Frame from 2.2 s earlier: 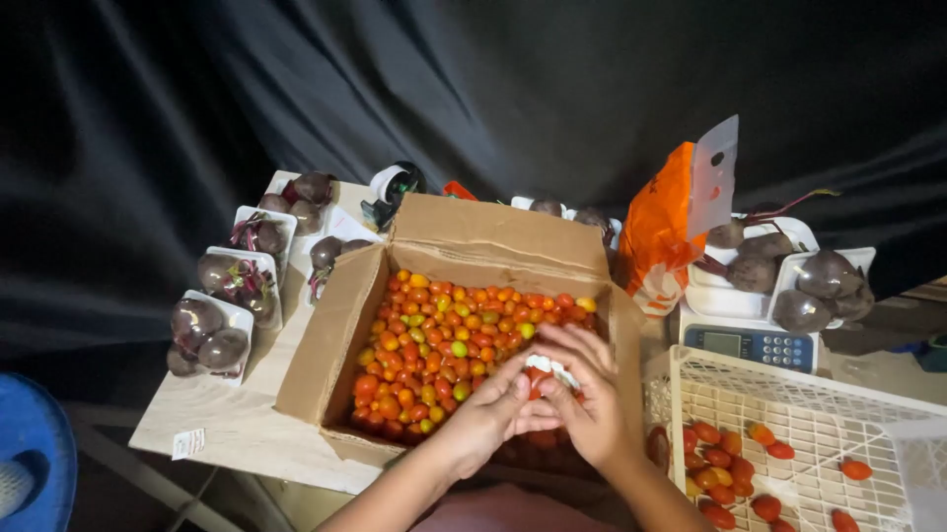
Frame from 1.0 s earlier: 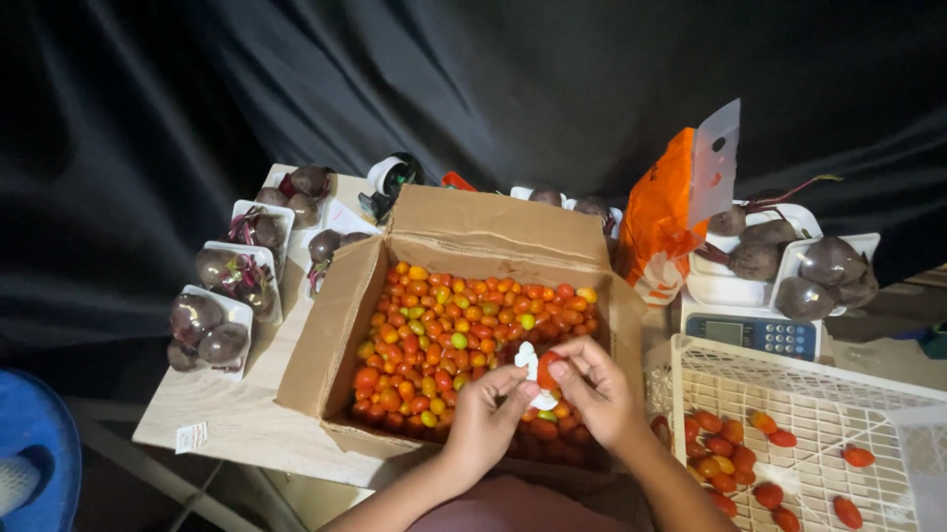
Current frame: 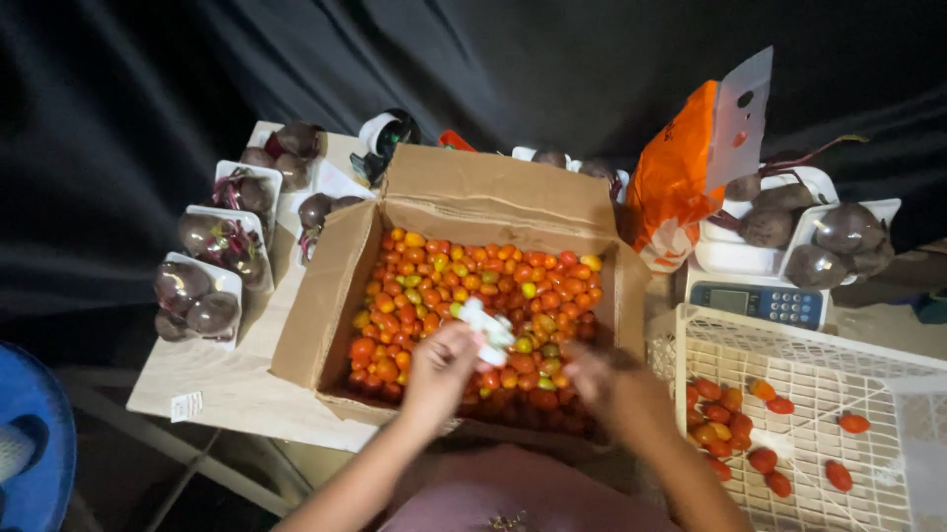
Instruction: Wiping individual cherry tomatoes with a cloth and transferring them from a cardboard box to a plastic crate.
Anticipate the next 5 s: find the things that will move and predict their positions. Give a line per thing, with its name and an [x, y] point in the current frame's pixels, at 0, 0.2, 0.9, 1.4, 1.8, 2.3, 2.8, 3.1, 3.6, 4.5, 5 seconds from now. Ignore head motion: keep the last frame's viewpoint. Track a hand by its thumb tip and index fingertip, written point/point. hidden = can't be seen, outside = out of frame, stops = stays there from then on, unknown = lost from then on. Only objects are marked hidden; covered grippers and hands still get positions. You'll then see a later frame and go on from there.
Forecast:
crumpled white cloth: [485, 330] [397, 308] [427, 333] [452, 337] [493, 340] [500, 341] [504, 356] [503, 346] [506, 355] [504, 363] [501, 364]
red cherry tomato: [579, 369] [606, 370] [701, 373] stops
orange-red cherry tomato: hidden hidden hidden [510, 324] [509, 345] [514, 362] [517, 362] [512, 368] [521, 365] [522, 360] [520, 371]
left hand: [482, 341]/[488, 336] [395, 317]/[382, 295] [416, 338]/[421, 321] [444, 348]/[446, 322] [470, 336]/[497, 340] [492, 350]/[497, 344] [499, 350]/[505, 349] [496, 349]/[503, 343] [499, 355]/[504, 348] [505, 361]/[503, 355] [497, 357]/[502, 354]
right hand: [576, 370]/[565, 346] [706, 351]/[713, 353] [491, 374]/[497, 351] [516, 334]/[517, 315] [515, 361]/[512, 337] [507, 369]/[509, 359] [518, 369]/[517, 365] [518, 375]/[514, 360] [523, 374]/[525, 357] [516, 381]/[520, 346] [514, 391]/[510, 349]

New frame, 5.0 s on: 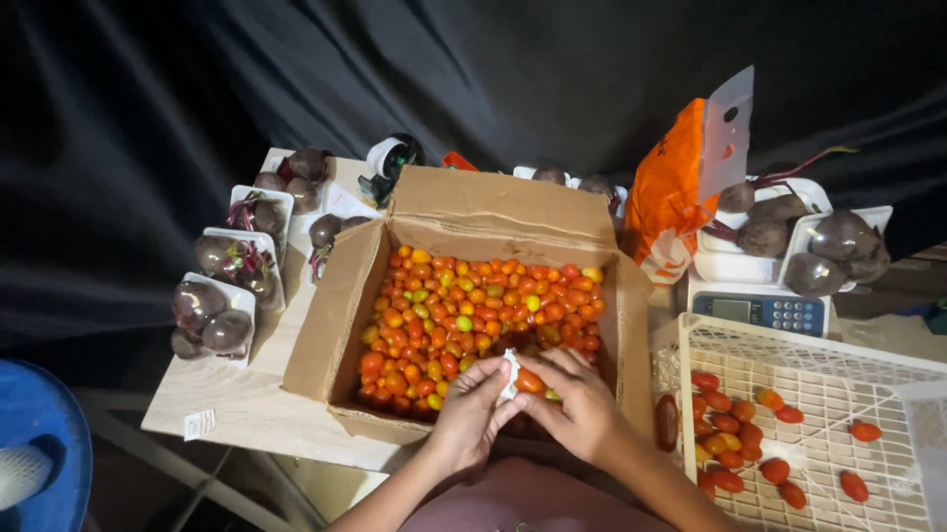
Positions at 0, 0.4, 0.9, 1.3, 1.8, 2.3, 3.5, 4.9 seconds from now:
crumpled white cloth: [509, 374] [515, 363] [522, 350] [519, 344] [517, 348] [514, 355] [520, 344] [507, 359]
orange-red cherry tomato: [528, 380] [535, 376] [537, 371] [541, 353] [532, 355] [537, 359] [545, 364] [523, 377]
left hand: [505, 367]/[510, 364] [525, 375]/[514, 370] [517, 352]/[520, 353] [512, 352]/[512, 348] [515, 361]/[519, 336] [520, 364]/[523, 348] [520, 358]/[531, 335] [502, 360]/[520, 364]
right hand: [522, 399]/[518, 358] [525, 390]/[532, 360] [529, 388]/[538, 360] [551, 366]/[541, 340] [549, 364]/[542, 342] [541, 375]/[544, 346] [543, 386]/[556, 365] [537, 394]/[524, 371]

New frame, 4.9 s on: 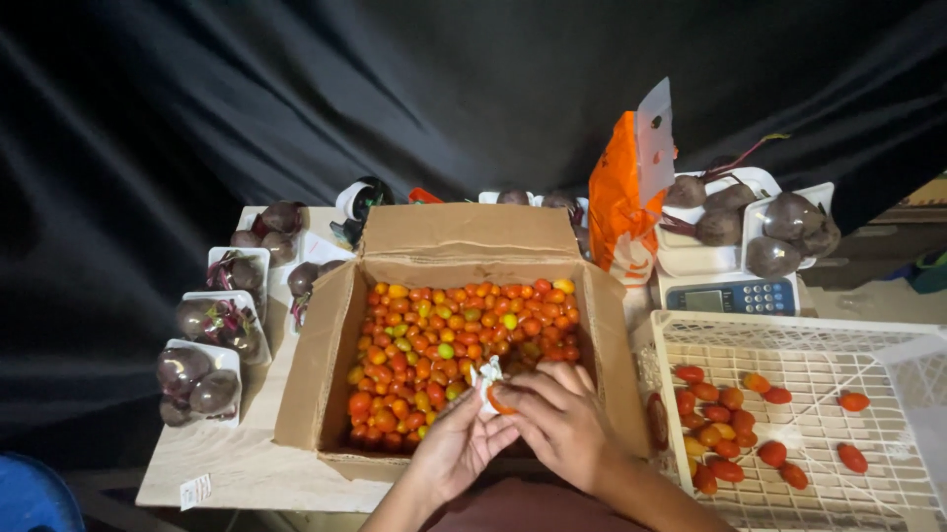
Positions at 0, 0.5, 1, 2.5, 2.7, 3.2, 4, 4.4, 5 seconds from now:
crumpled white cloth: [487, 383] [490, 389] [525, 382] [618, 416] [621, 411] [592, 422] [499, 461] [454, 508] [501, 501]
orange-red cherry tomato: [500, 399] [497, 397] [543, 405] [712, 397] [734, 401] [786, 412] stops
left hand: [481, 384]/[500, 386] [483, 387]/[519, 400] [526, 393]/[541, 389] [629, 426]/[627, 421] [634, 421]/[634, 416] [602, 440]/[598, 426] [512, 474]/[512, 465] [450, 507]/[468, 505] [499, 494]/[499, 506]
right hand: [512, 413]/[497, 393] [514, 411]/[493, 384] [546, 414]/[541, 385] [740, 412]/[742, 386] [775, 445]/[767, 415] [826, 486]/[826, 453] [750, 498]/[749, 463] [658, 444]/[647, 418] [597, 381]/[582, 362]

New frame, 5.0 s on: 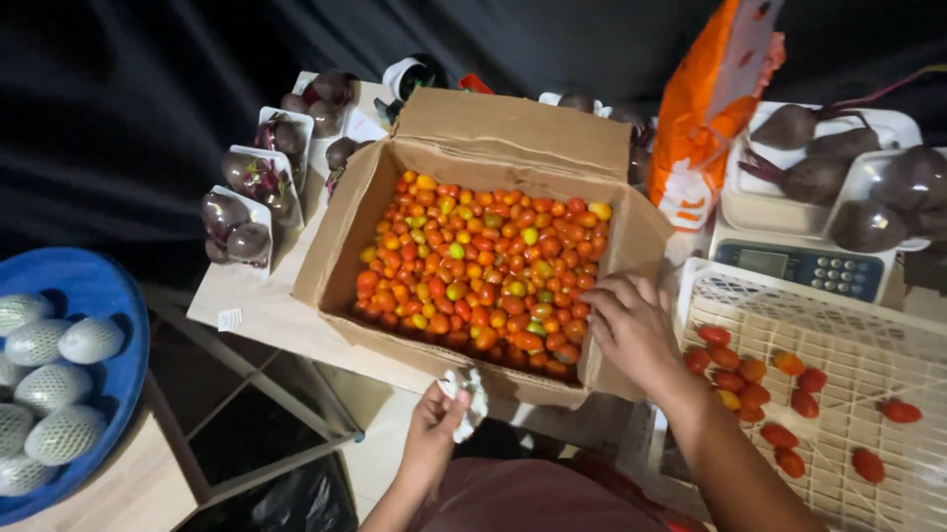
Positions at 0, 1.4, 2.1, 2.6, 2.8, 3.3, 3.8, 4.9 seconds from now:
crumpled white cloth: [465, 399] [522, 324] [529, 311] [517, 321] [512, 305] [527, 317] [522, 312] [543, 292]
orange cherry tomato: hidden [533, 310] [543, 297] [542, 303] [532, 333] [548, 307] [534, 305] [530, 309]
left hand: [464, 392]/[462, 403] [526, 322]/[524, 316] [510, 326]/[526, 295] [512, 325]/[519, 316] [514, 313]/[511, 310] [518, 332]/[530, 316] [512, 334]/[536, 308] [511, 314]/[534, 307]
right hand: [592, 317]/[581, 295] [534, 317]/[532, 301] [539, 310]/[543, 283] [543, 320]/[546, 292] [536, 349]/[531, 321] [550, 322]/[551, 295] [533, 320]/[528, 297] [568, 312]/[556, 302]

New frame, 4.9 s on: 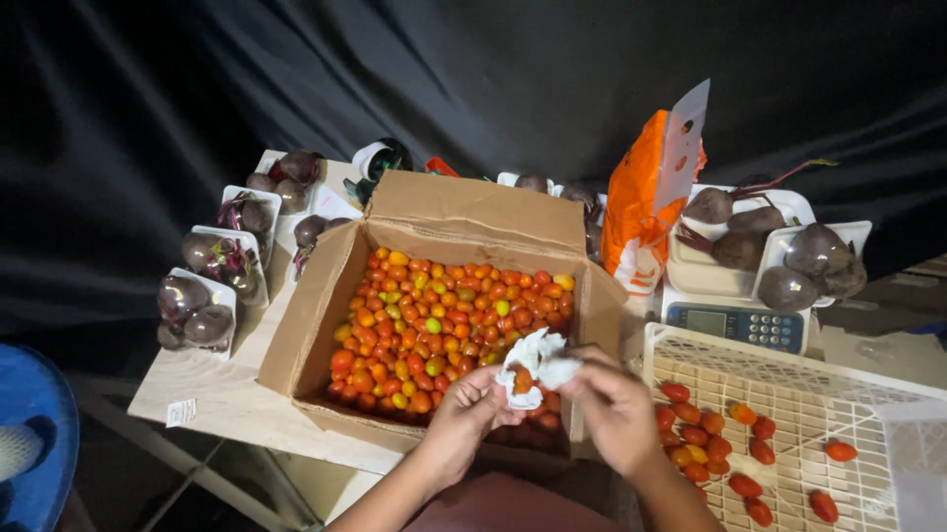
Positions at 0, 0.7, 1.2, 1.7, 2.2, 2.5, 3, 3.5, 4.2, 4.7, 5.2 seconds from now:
crumpled white cloth: [534, 364] [523, 389] [522, 391] [512, 402] [516, 385] [515, 392] [519, 403] [540, 385] [531, 389] stops
orange cherry tomato: [521, 380] [523, 401] hidden hidden hidden hidden hidden [515, 388] [507, 373] [500, 380] [503, 380]
left hand: [504, 386]/[523, 377] [513, 392]/[529, 388] [509, 397]/[521, 398] [496, 404]/[515, 399] [508, 392]/[505, 380] [500, 391]/[508, 395] [513, 412]/[523, 399] [513, 392]/[513, 373] [504, 381]/[512, 364] [506, 393]/[501, 376] [513, 394]/[508, 368]
right hand: [562, 383]/[549, 373] [542, 402]/[541, 398] [528, 409]/[530, 405] [520, 410]/[527, 414] [525, 393]/[527, 402] [517, 395]/[516, 394] [526, 413]/[507, 386] [534, 389]/[544, 380] [519, 396]/[532, 389] [534, 389]/[508, 365] [528, 388]/[511, 371]

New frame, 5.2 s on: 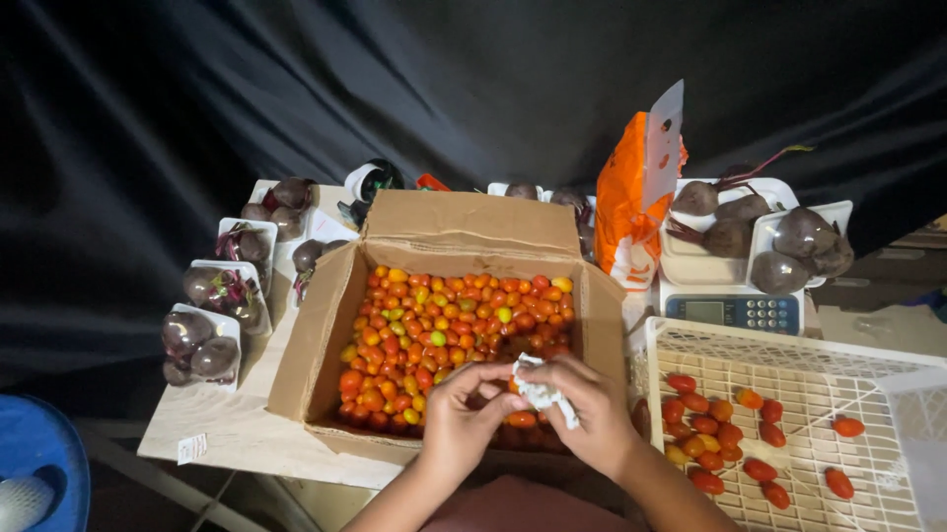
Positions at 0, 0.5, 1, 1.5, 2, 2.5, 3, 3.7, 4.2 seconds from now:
crumpled white cloth: [542, 389] [545, 383] [545, 383] [527, 385] [504, 405] [493, 406] [450, 402] [489, 368] [486, 377]
orange cherry tomato: [513, 386] [525, 404] [519, 398] [512, 395] [539, 418] [688, 398] hidden hidden hidden
left hand: [525, 398]/[517, 374] [523, 410]/[523, 397] [510, 401]/[510, 391] [504, 404]/[506, 387] [512, 421]/[526, 413] [497, 400]/[503, 406] [428, 395]/[455, 394] [491, 398]/[504, 362] [503, 400]/[504, 376]
right hand: [540, 392]/[522, 376] [531, 380]/[530, 376] [536, 388]/[538, 364] [535, 379]/[532, 347] [534, 428]/[536, 413] [674, 408]/[692, 403] [533, 331]/[524, 311] [509, 381]/[511, 359] [508, 387]/[511, 369]

